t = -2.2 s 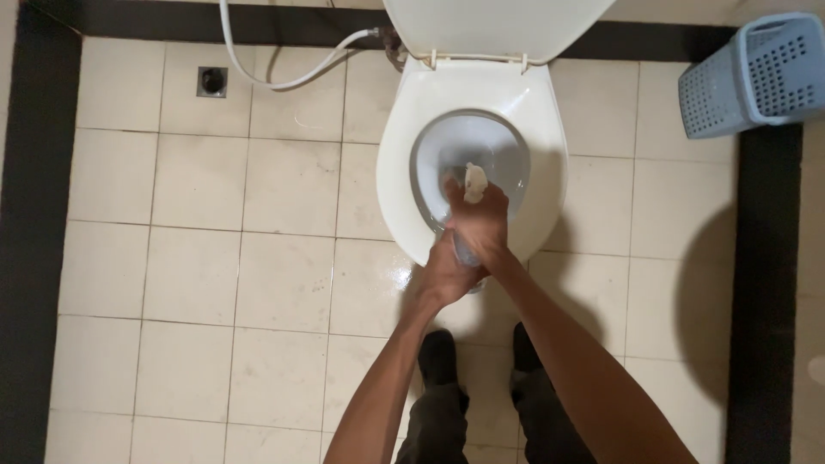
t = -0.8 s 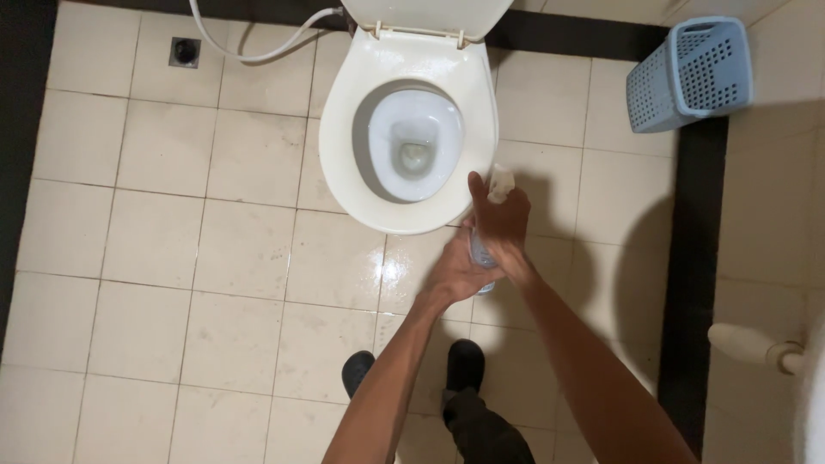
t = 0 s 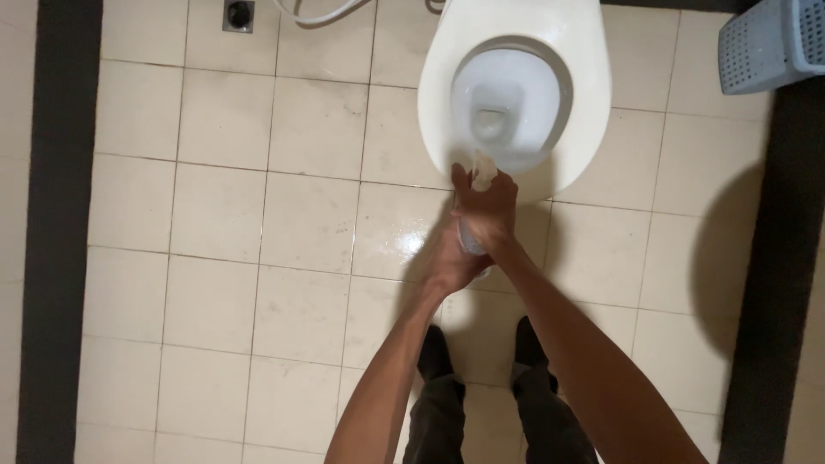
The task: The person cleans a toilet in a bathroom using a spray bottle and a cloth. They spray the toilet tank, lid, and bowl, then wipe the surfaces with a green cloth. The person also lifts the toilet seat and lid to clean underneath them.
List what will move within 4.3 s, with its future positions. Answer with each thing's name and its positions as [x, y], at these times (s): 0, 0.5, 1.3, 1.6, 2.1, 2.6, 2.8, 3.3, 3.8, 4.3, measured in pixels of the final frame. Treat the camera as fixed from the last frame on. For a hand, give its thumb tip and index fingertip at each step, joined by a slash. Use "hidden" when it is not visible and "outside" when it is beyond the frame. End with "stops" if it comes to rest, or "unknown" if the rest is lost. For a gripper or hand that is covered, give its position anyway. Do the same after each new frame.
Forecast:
clear spray bottle with white trigger: [476, 223] [460, 254] [552, 287] [600, 297] [640, 302] [641, 267] [641, 247] [628, 188] [584, 145] [538, 126]
left hand: [505, 257]/[492, 234] [489, 284]/[472, 249] [580, 319]/[536, 261] [629, 330]/[592, 280] [671, 340]/[621, 276] [668, 304]/[623, 242] [667, 282]/[633, 220] [661, 226]/[640, 169] [612, 186]/[579, 125] [574, 161]/[556, 124]
right hand: [454, 168]/[461, 187] [434, 206]/[446, 204] [528, 242]/[540, 255] [582, 251]/[590, 250] [626, 248]/[631, 266] [636, 208]/[638, 234] [637, 181]/[635, 207] [617, 121]/[620, 145] [563, 81]/[573, 83] [511, 46]/[523, 57]

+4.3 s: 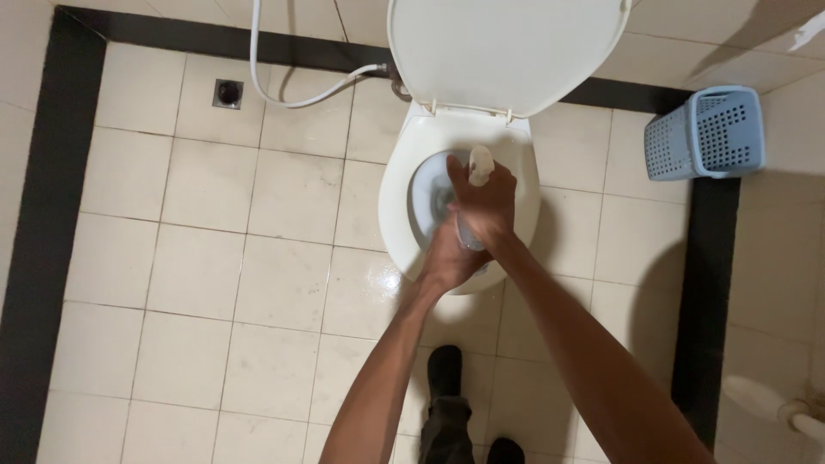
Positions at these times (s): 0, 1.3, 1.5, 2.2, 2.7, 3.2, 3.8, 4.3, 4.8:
clear spray bottle with white trigger: [473, 220] [563, 221] [548, 225] [521, 223] [546, 194] [563, 336] outside outside outside
left hand: [504, 250]/[489, 218] [613, 270]/[579, 198] [586, 270]/[569, 221] [558, 264]/[536, 207] [596, 256]/[544, 160] outside/[621, 375] outside outside outside
right hand: [447, 159]/[458, 166] [572, 159]/[582, 166] [552, 168]/[563, 167] [516, 168]/[525, 167] [553, 125]/[563, 149] [593, 350]/[597, 313] unknown

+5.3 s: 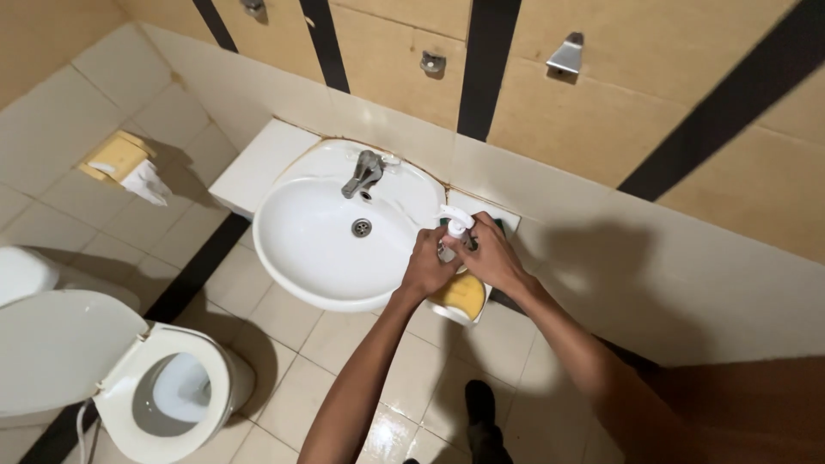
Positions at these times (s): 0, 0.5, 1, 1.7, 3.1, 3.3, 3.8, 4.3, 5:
clear spray bottle with white trigger: [451, 241] [449, 222] [447, 221] [453, 230] [453, 230] hidden hidden hidden hidden
left hand: [462, 258]/[445, 226] [453, 224]/[446, 203] [453, 221]/[442, 199] [453, 238]/[420, 213] outside outside outside outside outside/[170, 459]
right hand: [445, 240]/[452, 220] [445, 204]/[448, 194] [444, 201]/[448, 193] [455, 227]/[469, 206] [161, 455]/[141, 412] outside/[109, 426] [151, 432]/[133, 411] [189, 426]/[181, 412] [213, 414]/[205, 412]

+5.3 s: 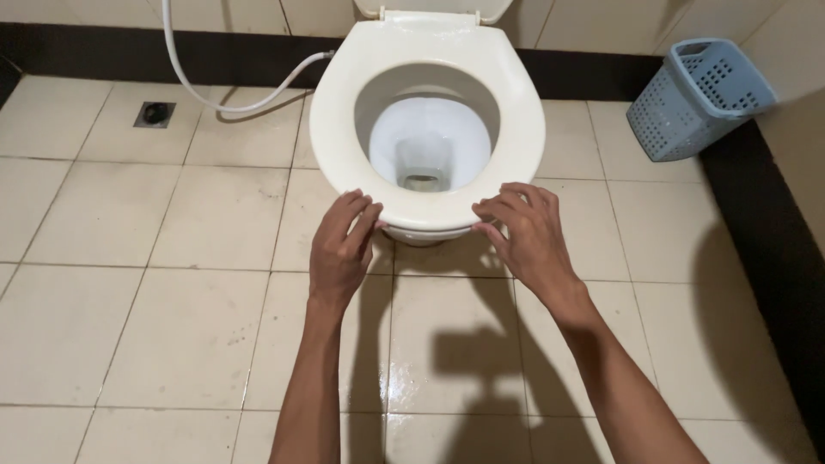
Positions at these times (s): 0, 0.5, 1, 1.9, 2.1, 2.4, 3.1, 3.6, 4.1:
cream ring-shaped toilet seat: [427, 125] [427, 125] [433, 115] [436, 115] [436, 116] [437, 112] [438, 110] [439, 107] [442, 66]
left hand: [377, 220]/[376, 205] [391, 217]/[382, 198] [385, 209]/[385, 192] [380, 207]/[382, 189] [372, 210]/[382, 188] [380, 192]/[382, 174] [383, 187]/[382, 170] [384, 185]/[385, 168] [379, 121]/[380, 99]
right hand: [479, 230]/[478, 211] [482, 222]/[485, 199] [483, 215]/[484, 191] [486, 214]/[486, 194] [487, 211]/[490, 193] [492, 195]/[493, 180] [498, 186]/[497, 172] [501, 185]/[501, 170] [521, 125]/[520, 103]

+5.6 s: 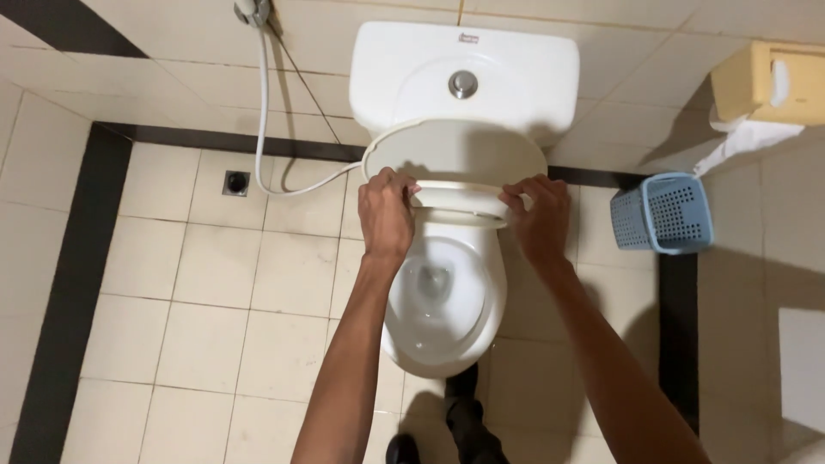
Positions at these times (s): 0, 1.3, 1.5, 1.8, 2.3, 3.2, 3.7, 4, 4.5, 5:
cream ring-shaped toilet seat: [455, 206] [459, 170] [457, 172] [458, 175] [456, 174] [457, 177] [455, 173] [454, 173] [454, 172] [447, 174]
left hand: [404, 191]/[411, 187] [403, 151]/[412, 144] [401, 153]/[412, 145] [405, 152]/[414, 147] [415, 149]/[416, 142] [427, 183]/[405, 135] [425, 197]/[408, 137] [421, 198]/[405, 136] [422, 208]/[402, 137] [423, 204]/[403, 127]
right hand: [503, 194]/[509, 192] [502, 155]/[508, 139] [502, 155]/[508, 141] [504, 156]/[509, 144] [501, 158]/[512, 140] [484, 209]/[525, 149] [480, 211]/[518, 147] [481, 211]/[516, 147] [484, 210]/[511, 148] [482, 189]/[513, 130]

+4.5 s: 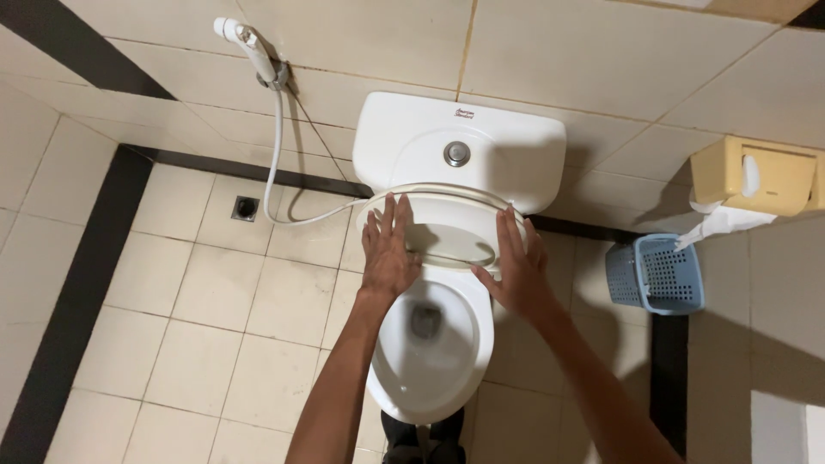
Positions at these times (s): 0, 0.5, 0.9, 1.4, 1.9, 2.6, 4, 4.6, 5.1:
left hand: [416, 262]/[402, 197] [417, 259]/[403, 188] [408, 283]/[392, 215] [350, 398]/[337, 314] outside outside outside outside unknown
right hand: [474, 270]/[501, 217] [473, 250]/[504, 200] [482, 262]/[520, 205] [500, 379]/[583, 292] outside outside outside outside unknown

